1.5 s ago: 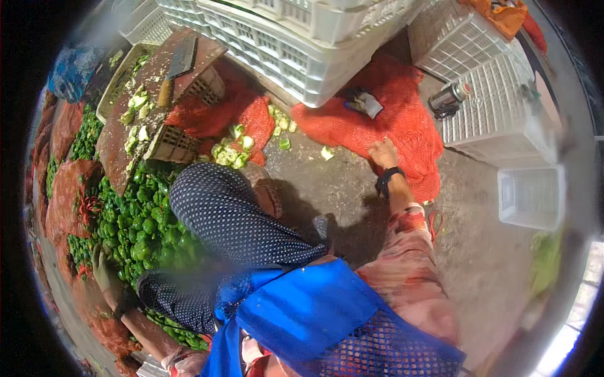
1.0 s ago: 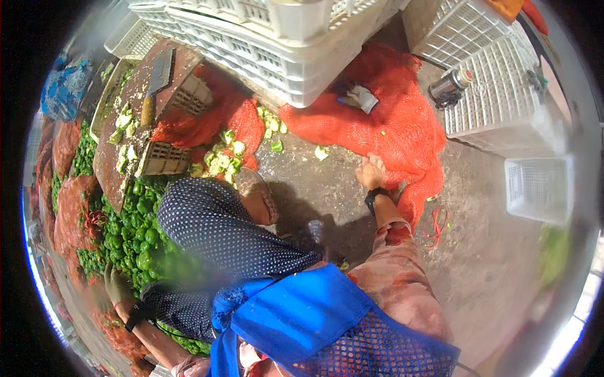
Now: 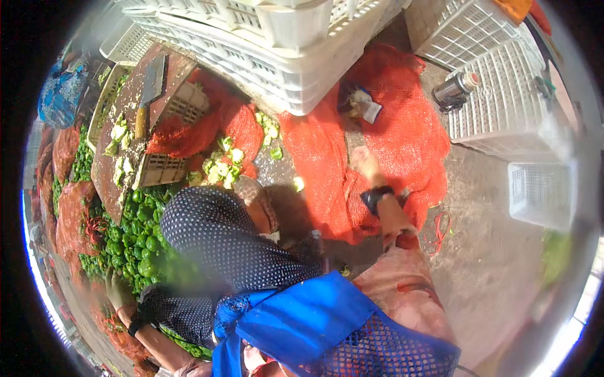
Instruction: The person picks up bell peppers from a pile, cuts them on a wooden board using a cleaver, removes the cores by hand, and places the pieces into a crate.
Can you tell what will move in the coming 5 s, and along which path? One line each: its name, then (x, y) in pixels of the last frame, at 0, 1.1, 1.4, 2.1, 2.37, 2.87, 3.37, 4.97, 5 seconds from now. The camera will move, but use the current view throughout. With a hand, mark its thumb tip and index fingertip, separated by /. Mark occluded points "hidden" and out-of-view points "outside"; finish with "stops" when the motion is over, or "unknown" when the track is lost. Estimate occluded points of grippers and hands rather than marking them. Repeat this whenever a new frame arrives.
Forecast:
large red mesh sack: (382, 141) (385, 158) (373, 165) stops
blue and white glove: (363, 106) (363, 106) (363, 106) (351, 134) (384, 140) (496, 152) (546, 101) hidden hidden
white plastic crate: (283, 24) (283, 24) (283, 24) (283, 24) (283, 24) (283, 24) (283, 24) outside outside
left hand: (116, 275)/(111, 266) (110, 263)/(108, 255) (116, 267)/(114, 259) (118, 272)/(111, 262) (113, 261)/(110, 253) (107, 242)/(103, 232) (110, 227)/(104, 216) unknown
right hand: (352, 156)/(352, 154) (377, 185)/(386, 178) (353, 217)/(356, 207) (352, 137)/(353, 139) (405, 138)/(401, 134) (511, 162)/(507, 146) (530, 123)/(526, 118) unknown

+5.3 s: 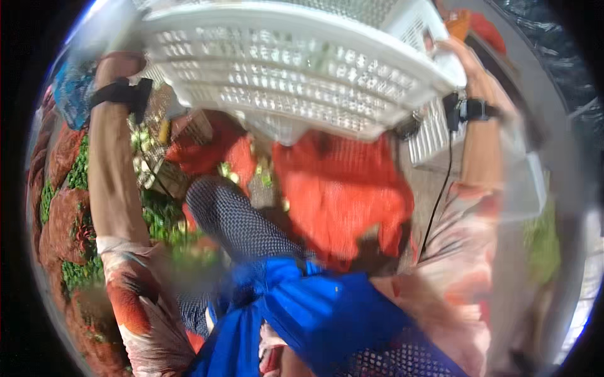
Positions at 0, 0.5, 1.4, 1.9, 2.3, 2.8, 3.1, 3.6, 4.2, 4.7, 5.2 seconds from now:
white plastic crate: (302, 61) (366, 164) (363, 190) (374, 180) (292, 171) stops
large green bell pepper: hidden hidden hidden hidden hidden (138, 278) (138, 278) (149, 279) (95, 318) (90, 297) (93, 295)
small red mesh sack: (240, 160) (240, 160) (240, 160) (240, 160) (240, 160) (240, 160) (240, 160) (240, 160) (217, 218) (199, 215) (163, 236)
left hand: (154, 13)/(146, 10) (222, 130)/(197, 81) (100, 201)/(95, 182) (94, 307)/(88, 297) outside (175, 349)/(172, 346) (148, 286)/(139, 278) (157, 280)/(150, 280) (97, 332)/(96, 322) (94, 306)/(89, 291) (92, 308)/(88, 289)
right hand: (442, 41)/(431, 42) (469, 225)/(470, 213) (411, 243)/(423, 234) (423, 215)/(428, 208) (249, 122)/(246, 114) (125, 242)/(123, 240) (142, 224)/(141, 222) (160, 206)/(162, 202) (195, 202)/(195, 188) (174, 231)/(190, 224) (192, 212)/(202, 201)

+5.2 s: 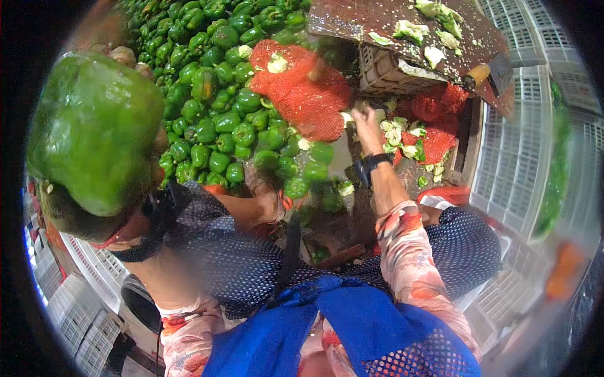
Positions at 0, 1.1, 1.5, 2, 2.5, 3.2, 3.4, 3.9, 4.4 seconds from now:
large green bell pepper: (96, 132) (119, 129) (131, 125) (128, 145) (119, 153) (159, 110) (156, 116) (165, 113) (103, 153)
small red mesh sack: (302, 90) (302, 90) (302, 90) (302, 90) (302, 90) (302, 90) (302, 90) (309, 84) (329, 91)
small green bell pepper: hidden hidden (329, 199) (326, 208) (298, 185) (283, 170) (280, 161) (280, 161) hidden
small green bell pepper: (296, 188) (296, 188) (296, 188) (296, 188) (296, 188) (282, 192) (278, 192) (239, 211) hidden
left hand: (73, 153)/(101, 79) (87, 183)/(89, 122) (64, 159)/(86, 106) (70, 162)/(94, 106) (76, 166)/(99, 107) (82, 142)/(97, 104) (92, 155)/(93, 101) (105, 154)/(103, 96) (48, 136)/(83, 38)
right hand: (353, 112)/(365, 110) (312, 131)/(325, 131) (316, 183)/(309, 164) (308, 159)/(311, 137) (301, 187)/(302, 172) (294, 190)/(286, 173) (288, 190)/(287, 164) (294, 119)/(305, 94) (388, 139)/(385, 135)

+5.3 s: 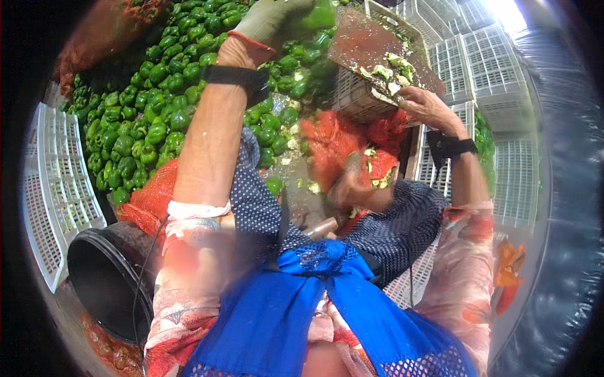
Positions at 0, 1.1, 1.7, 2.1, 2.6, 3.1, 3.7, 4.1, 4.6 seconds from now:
cleaver with wooden handle: (430, 104) (430, 104) (430, 104) (430, 104) (430, 104) (425, 135) (411, 111) (399, 92) (403, 92)
large green bell pepper: (316, 17) (379, 28) (377, 27) (373, 24) (371, 23) (376, 35) (359, 23) (366, 29) (378, 50)
bundled red mesh sack: (389, 128) (389, 128) (378, 127) (379, 129) (383, 150) (398, 159) stops
left hand: (323, 12)/(325, 12) (352, 24)/(349, 17) (355, 18)/(353, 14) (356, 19)/(353, 13) (352, 16)/(350, 13) (366, 32)/(358, 23) (344, 21)/(339, 13) (349, 29)/(341, 22) (372, 52)/(366, 43)
right hand: (401, 100)/(400, 95) (408, 125)/(406, 123) (388, 112)/(389, 113) (393, 115)/(389, 118) (390, 137)/(388, 141) (414, 131)/(423, 132) (430, 149)/(425, 135) (424, 112)/(418, 112) (420, 115)/(414, 111)

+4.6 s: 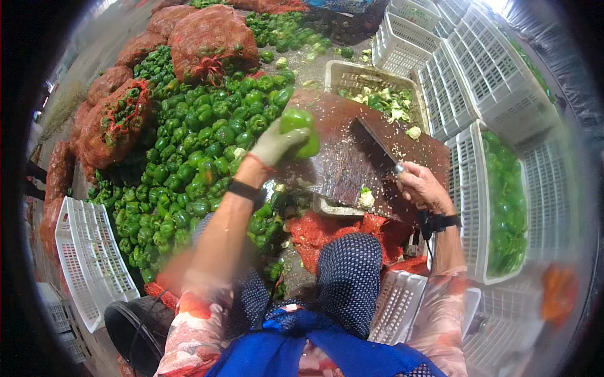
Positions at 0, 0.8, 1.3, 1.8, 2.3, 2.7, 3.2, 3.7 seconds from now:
cleaver with wooden handle: (377, 151) (379, 166) (376, 165) (356, 154) (373, 149) (316, 160) (393, 165) (394, 166)
large green bell pepper: (299, 132) (348, 150) (346, 150) (346, 146) (333, 155) (394, 174) stops
left hand: (306, 130)/(305, 116) (342, 155)/(337, 138) (350, 142)/(339, 128) (349, 141)/(337, 128) (332, 151)/(325, 140) (232, 115)/(235, 109) (200, 206)/(199, 201) (245, 217)/(250, 209)
right hand: (398, 177)/(393, 172) (393, 207)/(385, 197) (393, 200)/(385, 195) (364, 173)/(364, 180) (384, 189)/(380, 181) (340, 180)/(337, 180) (404, 187)/(402, 186) (404, 189)/(402, 191)

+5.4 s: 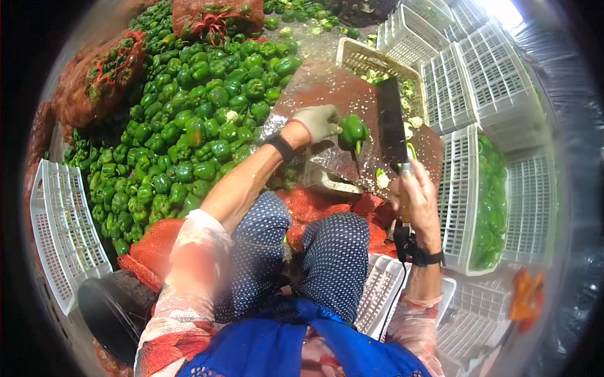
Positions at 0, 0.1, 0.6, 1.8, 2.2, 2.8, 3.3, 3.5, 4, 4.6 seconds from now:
cleaver with wooden handle: (393, 127) (403, 117) (356, 121) (377, 151) (359, 145) (338, 138) (361, 124) (351, 138) (373, 160) (382, 147)
green bell pepper: (353, 131) (351, 129) (360, 111) stops
green bell pepper: hidden hidden hidden (210, 133) (325, 125) (327, 134) (346, 122) (345, 151) hidden hidden
left hand: (340, 127)/(332, 116) (337, 130)/(328, 120) (317, 120)/(307, 112) (214, 141)/(209, 125) (326, 115)/(326, 102) (322, 122)/(312, 118) (291, 115)/(285, 116) (273, 130)/(269, 130) (196, 172)/(197, 176) (282, 176)/(283, 168)
right hand: (406, 173)/(399, 157) (399, 169)/(395, 154) (380, 157)/(375, 147) (392, 181)/(387, 174) (377, 179)/(370, 170) (353, 168)/(348, 163) (377, 162)/(372, 153) (367, 169)/(362, 167) (398, 187)/(392, 178) (404, 167)/(398, 167)

